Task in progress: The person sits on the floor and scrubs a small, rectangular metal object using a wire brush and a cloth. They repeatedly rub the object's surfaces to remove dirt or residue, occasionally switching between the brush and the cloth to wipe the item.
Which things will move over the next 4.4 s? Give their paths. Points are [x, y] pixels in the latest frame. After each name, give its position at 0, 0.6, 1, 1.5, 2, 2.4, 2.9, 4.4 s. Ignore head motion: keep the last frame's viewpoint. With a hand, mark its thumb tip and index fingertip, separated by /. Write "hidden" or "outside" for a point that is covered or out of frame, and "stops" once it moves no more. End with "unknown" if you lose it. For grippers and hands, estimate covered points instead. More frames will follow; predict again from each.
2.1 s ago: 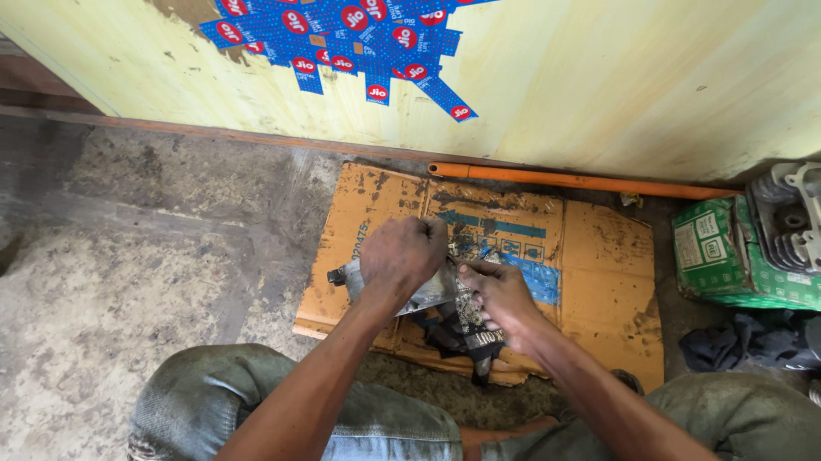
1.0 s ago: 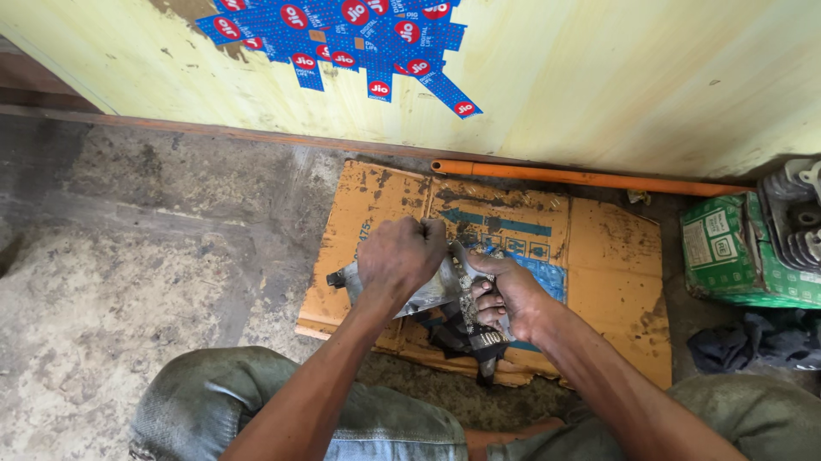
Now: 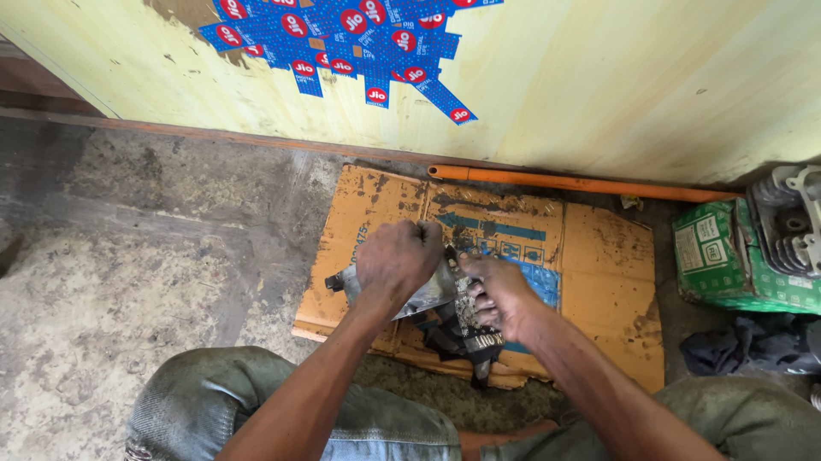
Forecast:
small rectangular metal engine cover: [409, 289] [407, 288] [410, 286] [414, 284] [414, 284] [410, 286] [410, 285] [434, 273]
left hand: [426, 223]/[415, 261] [430, 221]/[420, 258] [435, 222]/[423, 255] [436, 221]/[423, 256] [437, 222]/[425, 258] [432, 221]/[423, 262] [429, 220]/[416, 252] [402, 208]/[394, 214]
right hand: [465, 260]/[457, 260] [468, 257]/[469, 254] [470, 254]/[470, 248] [473, 257]/[468, 257] [482, 253]/[475, 250] [477, 252]/[474, 248] [473, 260]/[469, 256] [483, 318]/[486, 290]

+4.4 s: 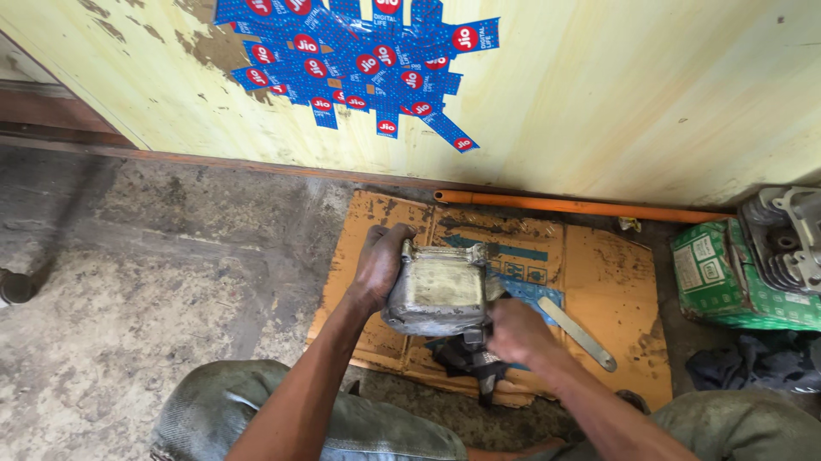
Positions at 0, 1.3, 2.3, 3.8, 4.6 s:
small rectangular metal engine cover: [439, 292] [447, 305] [457, 308] [438, 306] [430, 308]
black and white patterned cloth: [477, 355] [496, 269] [525, 259] [471, 265] [521, 245]
left hand: [409, 230]/[402, 236] [431, 243]/[428, 277] [444, 249]/[439, 286] [418, 239]/[411, 272] [409, 240]/[404, 269]
right hand: [487, 337]/[489, 310] [480, 253]/[492, 251] [521, 241]/[517, 240] [472, 270]/[458, 248] [531, 225]/[513, 215]

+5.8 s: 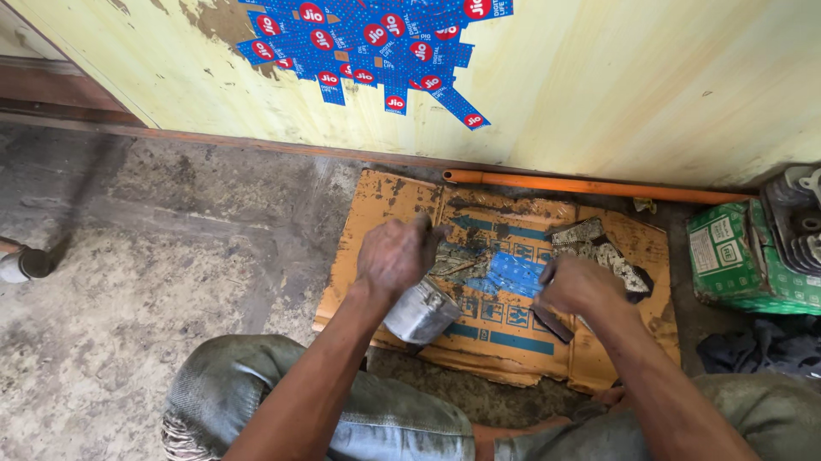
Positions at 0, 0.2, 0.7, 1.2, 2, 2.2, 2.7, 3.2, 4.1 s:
small rectangular metal engine cover: [418, 302] [422, 296] [444, 290] [439, 295] [461, 288] [465, 288] [464, 288] [460, 292] [469, 282]
dark brown sandpaper strip: [553, 323] [549, 324] [494, 267] [469, 263] [495, 244] [488, 248] [492, 255] [479, 240] [497, 236]
left hand: [443, 227]/[423, 236] [428, 207]/[411, 245] [467, 239]/[428, 273] [453, 273]/[451, 268] [460, 262]/[455, 259] [461, 255]/[453, 252] [472, 251]/[466, 239] [460, 255]/[466, 243] [435, 215]/[458, 265]
right hand: [547, 304]/[554, 283] [542, 335]/[559, 307] [498, 272]/[493, 262] [476, 276]/[465, 268] [488, 258]/[483, 251] [483, 267]/[478, 258] [463, 286]/[469, 238] [480, 270]/[472, 255] [488, 275]/[477, 260]

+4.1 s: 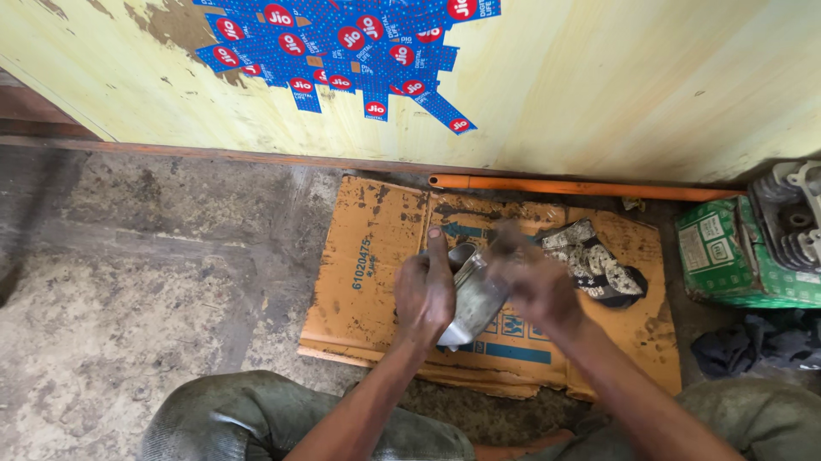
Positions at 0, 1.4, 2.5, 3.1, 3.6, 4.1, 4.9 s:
dark brown sandpaper strip: [500, 251] [509, 260] [480, 270] [499, 255] [523, 251] [495, 256] [487, 261]
left hand: [433, 230]/[457, 279] [430, 226]/[448, 281] [439, 226]/[457, 286] [442, 224]/[457, 280] [463, 234]/[454, 286] [472, 255]/[464, 273] [440, 237]/[445, 270]
right hand: [489, 289]/[477, 275] [509, 264]/[501, 243] [479, 291]/[476, 276] [493, 287]/[475, 270] [519, 258]/[516, 242] [494, 271]/[490, 254] [490, 289]/[471, 264]

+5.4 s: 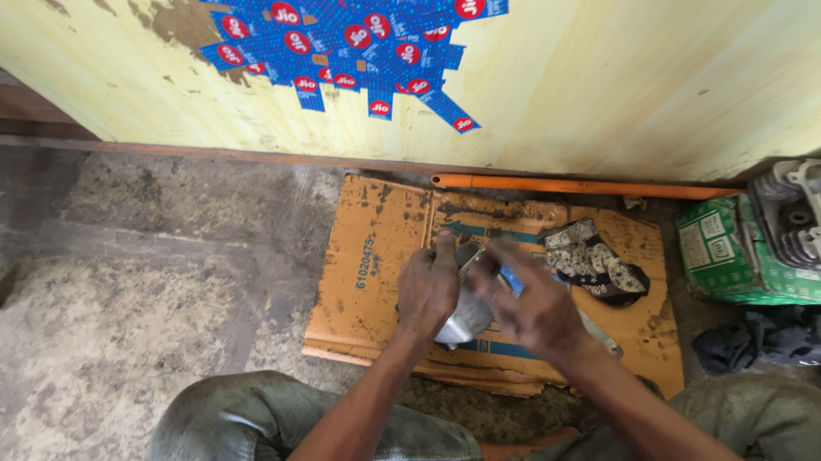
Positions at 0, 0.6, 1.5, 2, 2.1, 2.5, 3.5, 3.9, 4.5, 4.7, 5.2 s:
small rectangular metal engine cover: [470, 297] [477, 299] [481, 300] [482, 300] [482, 298] [483, 300] [481, 299] [487, 300] [477, 302] [482, 298] [485, 299]
dark brown sandpaper strip: [482, 266] [498, 252] [503, 251] [516, 237] [501, 248] [513, 241] [490, 230] [501, 221] [485, 230] [501, 216] [503, 222]
left hand: [444, 229]/[450, 272] [451, 227]/[462, 280] [469, 248]/[465, 285] [472, 254]/[464, 275] [472, 253]/[464, 274] [473, 253]/[466, 273] [473, 255]/[465, 284] [475, 258]/[469, 277] [470, 255]/[466, 278] [471, 257]/[469, 271] [476, 259]/[475, 271]
right hand: [484, 287]/[478, 263] [487, 286]/[476, 265] [516, 264]/[498, 251] [527, 236]/[504, 235] [530, 245]/[505, 241] [525, 240]/[501, 235] [488, 251]/[486, 249] [495, 241]/[491, 243] [483, 250]/[484, 242] [498, 233]/[491, 238] [500, 241]/[497, 242]

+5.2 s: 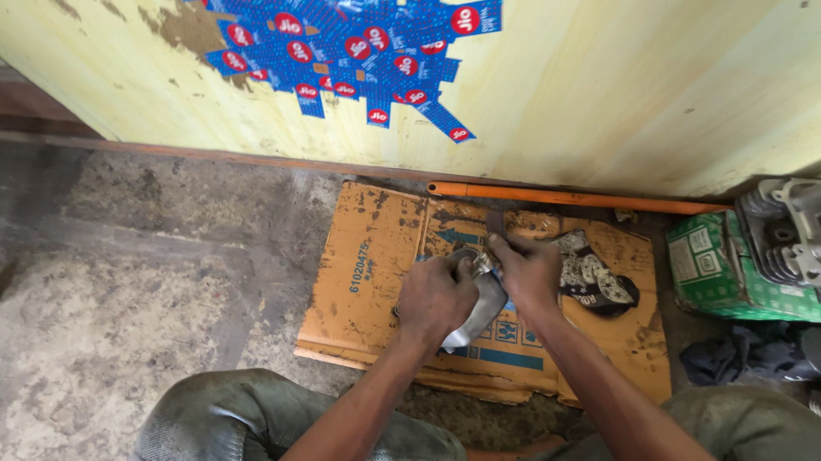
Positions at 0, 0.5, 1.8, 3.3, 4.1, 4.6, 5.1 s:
small rectangular metal engine cover: [476, 302] [475, 306] [474, 251] [466, 255] [467, 255] [449, 262] [437, 263]
dark brown sandpaper strip: [495, 227] [525, 250] hidden hidden hidden [489, 249] [476, 247]
left hand: [467, 262]/[466, 274] [472, 274]/[475, 264] [483, 245]/[483, 262] [471, 257]/[472, 265] [450, 255]/[461, 248] [412, 246]/[421, 259] [403, 246]/[404, 260]
right hand: [492, 245]/[490, 247] [524, 234]/[517, 222] [490, 320]/[509, 223] [503, 328]/[503, 231] [512, 318]/[501, 221] [485, 326]/[481, 237] [484, 256]/[479, 233]

